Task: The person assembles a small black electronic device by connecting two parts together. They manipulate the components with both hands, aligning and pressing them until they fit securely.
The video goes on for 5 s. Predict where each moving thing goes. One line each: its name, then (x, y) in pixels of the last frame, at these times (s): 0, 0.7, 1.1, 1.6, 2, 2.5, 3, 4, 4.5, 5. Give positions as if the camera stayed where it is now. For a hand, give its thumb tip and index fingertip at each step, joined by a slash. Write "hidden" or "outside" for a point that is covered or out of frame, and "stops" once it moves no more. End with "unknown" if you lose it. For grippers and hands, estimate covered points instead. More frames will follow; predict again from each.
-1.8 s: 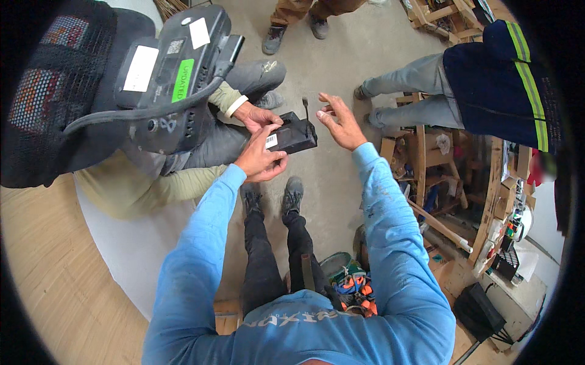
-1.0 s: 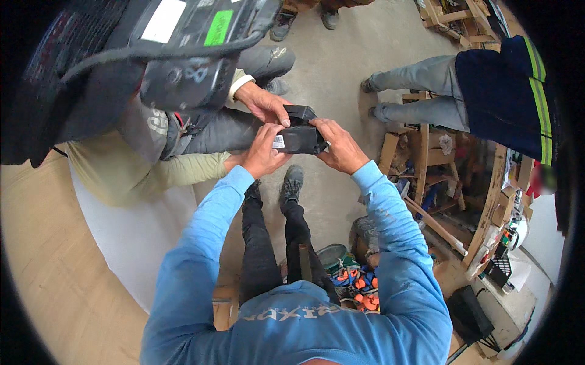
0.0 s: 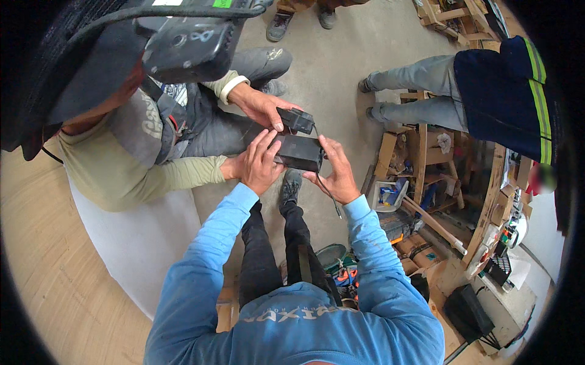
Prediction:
black plastic holder with short cable: (300, 152) (295, 154) (293, 147) (294, 133) (298, 133) (297, 146) (296, 146) (292, 140) (296, 143) (298, 144)
left hand: (281, 162)/(279, 141) (286, 172)/(282, 141) (286, 162)/(280, 133) (274, 136)/(273, 123) (278, 140)/(276, 125) (288, 161)/(272, 134) (286, 165)/(271, 137) (278, 151)/(278, 129) (279, 149)/(280, 140) (273, 151)/(277, 144)
right hand: (306, 176)/(320, 136) (303, 173)/(302, 137) (300, 166)/(299, 126) (320, 162)/(327, 139) (332, 145)/(329, 135) (340, 142)/(334, 139) (333, 147)/(337, 139) (309, 153)/(288, 123) (306, 157)/(288, 127) (306, 160)/(288, 131)

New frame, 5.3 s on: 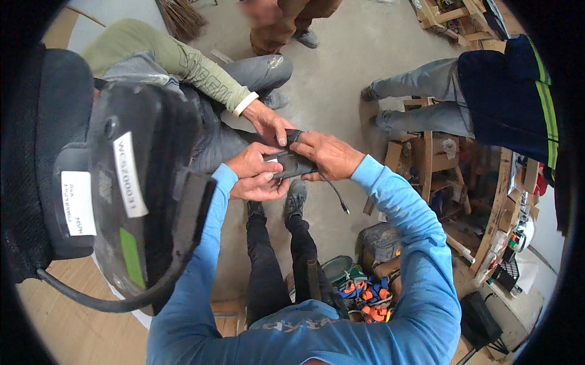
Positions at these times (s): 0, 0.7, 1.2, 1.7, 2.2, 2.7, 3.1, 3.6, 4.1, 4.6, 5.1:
dark gray power bank with white label: (282, 165) (277, 219) (266, 225) (262, 201) (255, 159) (250, 158) (251, 164) (258, 160) (261, 156) (268, 159) (269, 159)
black plastic holder with short cable: (302, 163) (311, 209) (303, 210) (313, 185) (306, 156) (301, 149) (302, 146) (304, 145) (299, 135) (295, 141) (291, 145)
left hand: (282, 170)/(286, 160) (278, 234)/(279, 186) (268, 243)/(273, 198) (252, 219)/(253, 179) (256, 182)/(247, 154) (256, 156)/(257, 153) (253, 163)/(255, 153) (262, 178)/(247, 154) (267, 171)/(245, 145) (270, 173)/(254, 141) (272, 177)/(256, 144)
right hand: (307, 178)/(291, 148) (315, 228)/(289, 195) (318, 235)/(288, 196) (325, 203)/(306, 166) (309, 156)/(305, 134) (303, 146)/(306, 131) (304, 158)/(304, 126) (312, 131)/(301, 133) (300, 117)/(303, 127) (290, 105)/(306, 139) (284, 128)/(302, 140)

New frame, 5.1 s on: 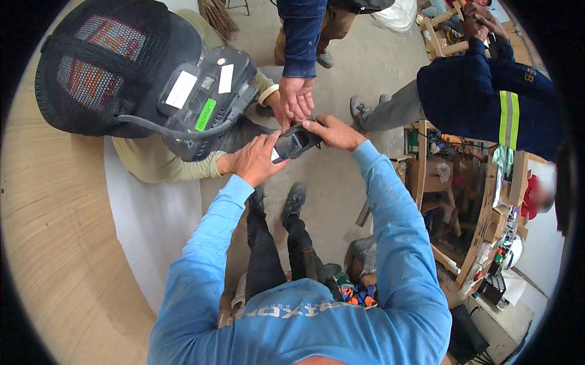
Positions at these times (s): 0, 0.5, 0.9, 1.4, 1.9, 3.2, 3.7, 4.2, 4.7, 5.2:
dark gray power bank with white label: (286, 147) (284, 148) (286, 149) (286, 150) (276, 133) (268, 140) (267, 141) hidden hidden hidden
black plastic holder with short cable: (305, 137) (312, 137) (309, 138) (307, 140) (291, 131) (283, 135) (282, 135) (281, 148) (279, 146) (275, 144)
left hand: (286, 162)/(278, 133) (285, 162)/(274, 137) (287, 164)/(279, 138) (287, 164)/(278, 138) (281, 154)/(272, 129) (285, 153)/(272, 127) (281, 150)/(269, 129) (276, 166)/(263, 140) (280, 166)/(264, 131) (275, 163)/(258, 136)
right hand: (303, 122)/(314, 136) (315, 126)/(326, 134) (313, 125)/(326, 132) (308, 126)/(322, 138) (290, 102)/(305, 133) (286, 112)/(288, 124) (293, 110)/(298, 135) (307, 132)/(300, 127) (285, 123)/(279, 119) (279, 110)/(280, 106)

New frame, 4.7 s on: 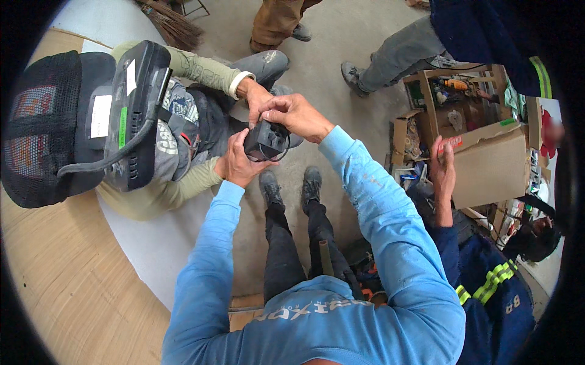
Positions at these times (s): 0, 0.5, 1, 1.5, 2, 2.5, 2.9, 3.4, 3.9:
black plastic holder with short cable: (266, 141) (262, 141) (257, 141) (269, 150) (263, 161) (267, 137) (269, 106) (288, 100) (309, 97)
left hand: (276, 161)/(247, 131) (270, 159)/(243, 137) (271, 155)/(245, 137) (280, 169)/(258, 142) (284, 170)/(251, 164) (292, 128)/(247, 137) (295, 110)/(247, 121) (303, 114)/(265, 109) (317, 115)/(283, 103)
right hand: (264, 117)/(258, 113) (251, 105)/(253, 99) (234, 110)/(237, 105) (247, 107)/(246, 109) (240, 132)/(237, 133) (235, 119)/(225, 119) (265, 48)/(264, 44) (312, 106)/(299, 94) (347, 98)/(334, 91)

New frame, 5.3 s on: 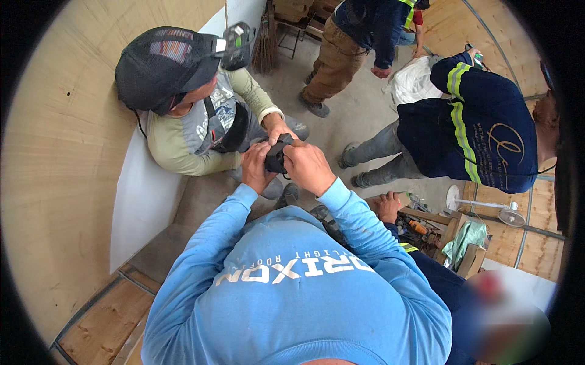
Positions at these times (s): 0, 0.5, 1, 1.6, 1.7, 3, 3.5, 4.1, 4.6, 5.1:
black plastic holder with short cable: (277, 155) (274, 148) (271, 144) (268, 141) (269, 144) (270, 139) (269, 140) (270, 146) stops
left hand: (276, 169)/(270, 146) (275, 162)/(267, 139) (274, 158)/(265, 136) (271, 156)/(261, 134) (270, 158)/(262, 135) (272, 155)/(262, 133) (267, 156)/(259, 133) (264, 160)/(256, 139) stops
right hand: (287, 159)/(290, 158) (285, 149)/(285, 146) (281, 146)/(282, 140) (276, 142)/(279, 141) (278, 144)/(280, 142) (279, 144)/(281, 140) (278, 147)/(281, 144) (278, 157)/(281, 156) (273, 160)/(277, 159) (275, 155)/(276, 153)

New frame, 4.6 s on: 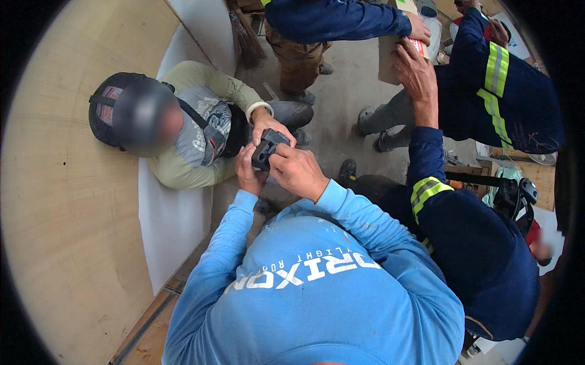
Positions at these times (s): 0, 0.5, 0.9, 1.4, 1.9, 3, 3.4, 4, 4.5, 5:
left hand: (269, 164)/(254, 147) (270, 164)/(253, 147) (271, 163)/(254, 147) (271, 164)/(253, 147) (270, 165)/(253, 145) (272, 166)/(259, 146) (271, 167)/(257, 149) (270, 166)/(254, 146) (266, 165)/(242, 152) (261, 168)/(240, 155)
right hand: (274, 168)/(277, 166) (274, 161)/(276, 158) (273, 162)/(275, 159) (272, 161)/(275, 157) (271, 160)/(273, 156) (273, 164)/(274, 158) (274, 161)/(276, 158) (270, 157)/(274, 154) (274, 177)/(279, 173) (275, 175)/(277, 169)

